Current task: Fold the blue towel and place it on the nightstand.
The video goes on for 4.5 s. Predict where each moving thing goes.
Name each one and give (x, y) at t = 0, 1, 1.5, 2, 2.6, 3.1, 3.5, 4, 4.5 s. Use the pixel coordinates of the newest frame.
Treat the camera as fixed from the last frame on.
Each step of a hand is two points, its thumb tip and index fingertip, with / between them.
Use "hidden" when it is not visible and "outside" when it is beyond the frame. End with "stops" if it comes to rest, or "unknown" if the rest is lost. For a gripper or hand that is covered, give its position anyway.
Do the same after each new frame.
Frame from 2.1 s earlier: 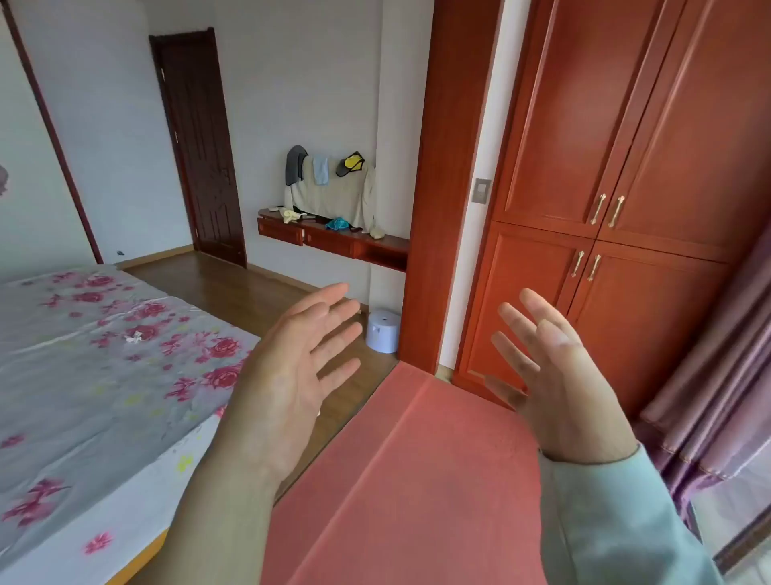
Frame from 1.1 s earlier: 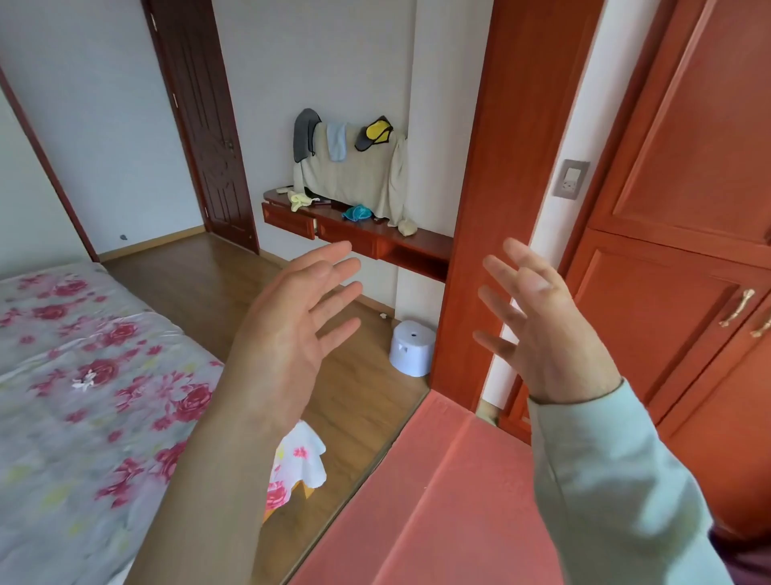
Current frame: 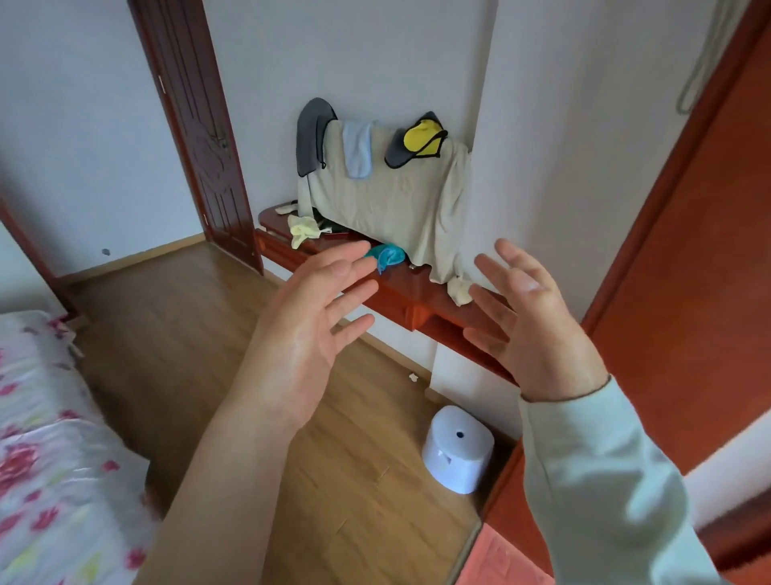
light blue towel: (357, 148) (357, 148) (357, 148) (357, 148) (357, 148) (357, 148) (357, 148) (351, 141) (327, 110)
left hand: (344, 264)/(366, 243) (288, 137)/(295, 131) (254, 127)/(261, 122) (271, 109)/(277, 108) (307, 116)/(313, 114) (328, 132)/(334, 130) (332, 140)/(338, 137) (340, 148)/(344, 143) (325, 131)/(330, 113)
right hand: (515, 283)/(492, 238) (343, 128)/(340, 118) (289, 122)/(289, 113) (291, 106)/(298, 103) (312, 111)/(322, 105) (342, 132)/(354, 130) (349, 150)/(366, 152) (345, 152)/(356, 145) (331, 114)/(320, 102)

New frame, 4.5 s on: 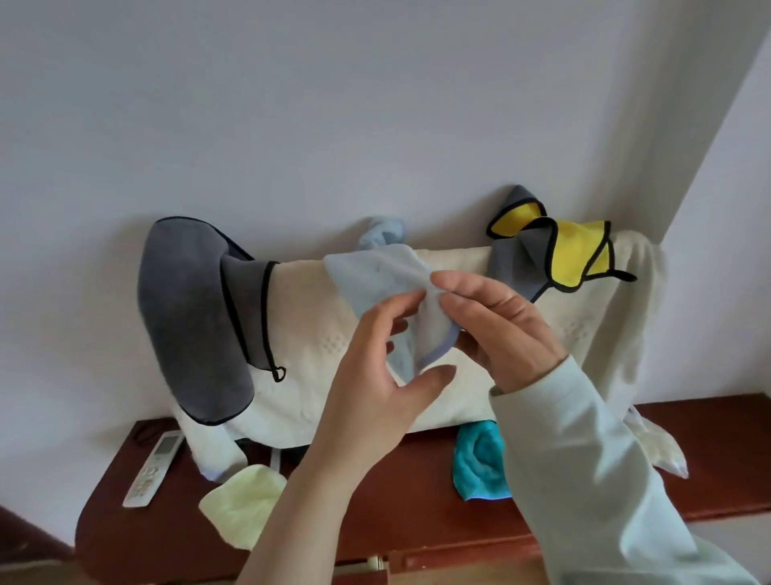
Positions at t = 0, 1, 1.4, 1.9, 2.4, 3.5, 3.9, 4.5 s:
light blue towel: (388, 287) outside outside (676, 431) (642, 468) (458, 402) (425, 393) (392, 387)
left hand: (445, 365)/(422, 296) (662, 388)/(751, 378) (693, 351)/(766, 358) (657, 297)/(699, 310) (497, 345)/(488, 358) (404, 289)/(436, 301) (405, 327)/(434, 298) (401, 281)/(398, 287)

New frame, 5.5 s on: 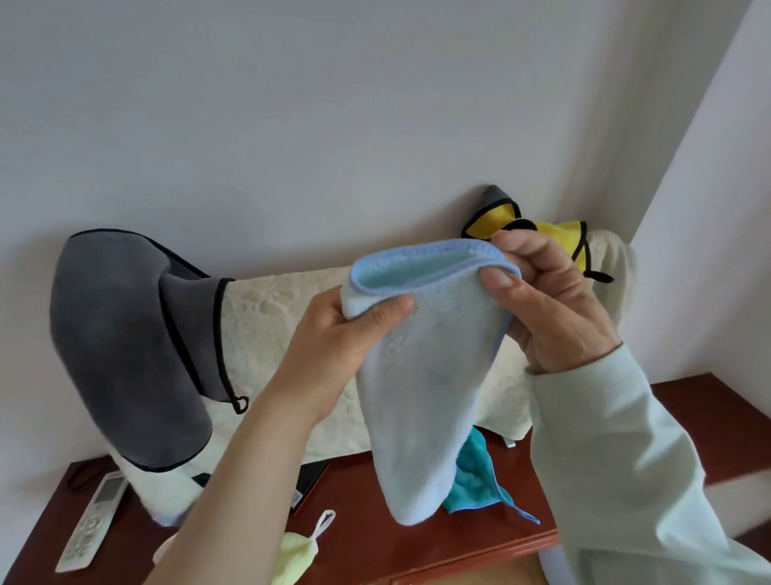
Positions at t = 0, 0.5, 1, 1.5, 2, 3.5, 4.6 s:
light blue towel: (422, 374) (420, 367) (429, 391) (446, 388) (392, 393) (399, 396) (493, 409)
left hand: (413, 298)/(420, 276) (422, 236)/(433, 217) (396, 261)/(405, 269) (423, 355)/(435, 349) (364, 304)/(387, 306) (358, 345)/(351, 280) (412, 219)/(389, 252)
right hand: (471, 280)/(504, 252) (431, 414)/(415, 374) (427, 374)/(409, 376) (461, 327)/(444, 316) (426, 401)/(416, 353) (444, 367)/(443, 308) (592, 257)/(561, 242)

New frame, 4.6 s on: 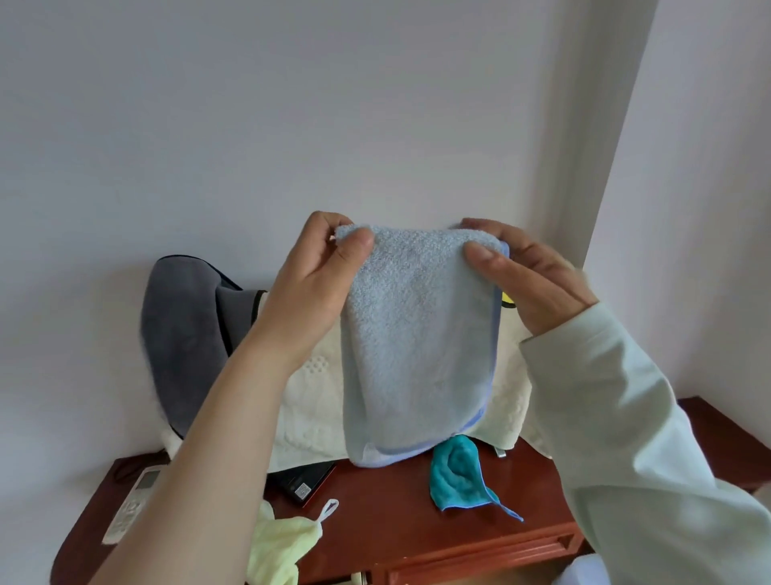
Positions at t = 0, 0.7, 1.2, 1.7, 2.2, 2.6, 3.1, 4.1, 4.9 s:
light blue towel: (419, 338) (430, 335) (439, 339) (433, 333) (417, 339) (411, 354) (440, 347) (477, 337) (424, 347)
left hand: (368, 229)/(360, 249) (390, 248)/(384, 257) (401, 266)/(393, 270) (384, 284)/(382, 256) (403, 299)/(397, 239) (393, 293)/(409, 261) (422, 309)/(398, 275) (456, 351)/(471, 322) (420, 277)/(429, 264)
right hand: (467, 250)/(460, 246) (482, 270)/(467, 266) (468, 287)/(462, 275) (461, 311)/(471, 252) (441, 306)/(452, 266) (443, 307)/(439, 275) (434, 295)/(445, 291) (483, 284)/(493, 276) (468, 298)/(465, 300)

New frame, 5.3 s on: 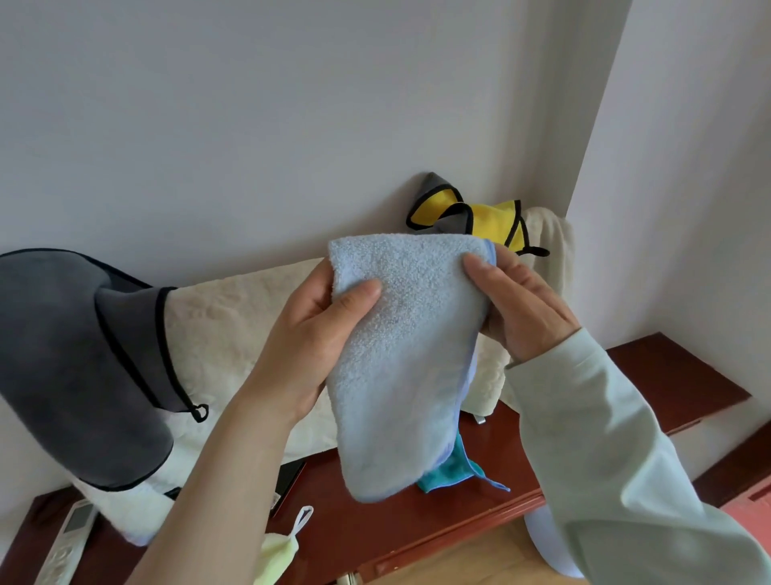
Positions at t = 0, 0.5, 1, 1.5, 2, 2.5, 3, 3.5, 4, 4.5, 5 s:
light blue towel: (404, 356) (428, 334) (402, 337) (396, 338) (393, 346) (397, 358) (366, 353) (376, 370) (360, 358) (345, 363) (352, 356)
left hand: (376, 285)/(386, 261) (369, 268)/(374, 287) (343, 264)/(328, 245) (344, 289)/(328, 244) (330, 302)/(287, 234) (375, 352)/(374, 318) (341, 305)/(342, 270) (344, 326)/(290, 259) (325, 353)/(317, 287) (312, 348)/(275, 269) (319, 349)/(315, 314)
right hand: (466, 260)/(443, 246) (477, 249)/(453, 245) (435, 322)/(437, 271) (454, 260)/(432, 255) (435, 311)/(435, 239) (426, 301)/(428, 240) (412, 349)/(417, 288) (408, 336)/(408, 288) (391, 384)/(381, 296) (385, 369)/(378, 308) (390, 362)/(389, 318)

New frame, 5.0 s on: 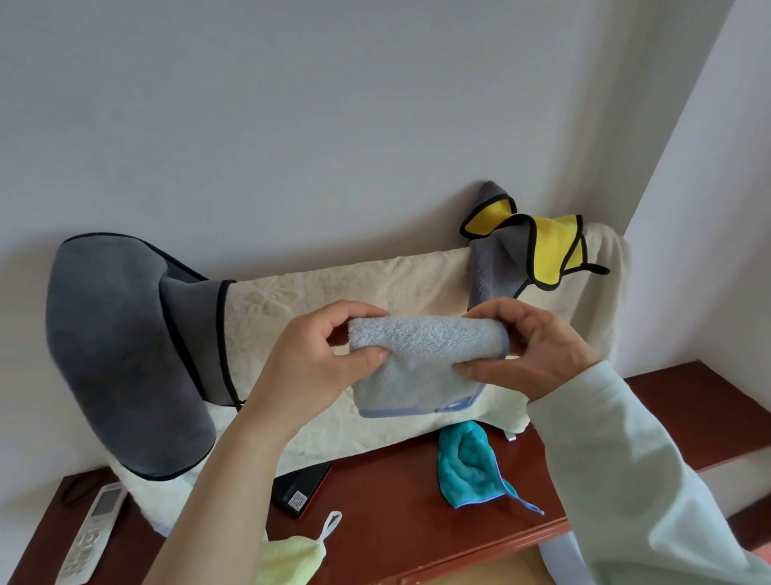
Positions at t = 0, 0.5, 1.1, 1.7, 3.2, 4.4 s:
light blue towel: (422, 364) (427, 359) (434, 364) (344, 374) hidden hidden
left hand: (387, 354)/(389, 319) (390, 323)/(383, 296) (405, 368)/(409, 336) (312, 411)/(321, 368) unknown
right hand: (458, 373)/(462, 328) (450, 342)/(460, 318) (466, 340)/(455, 300) (378, 347)/(369, 299) unknown

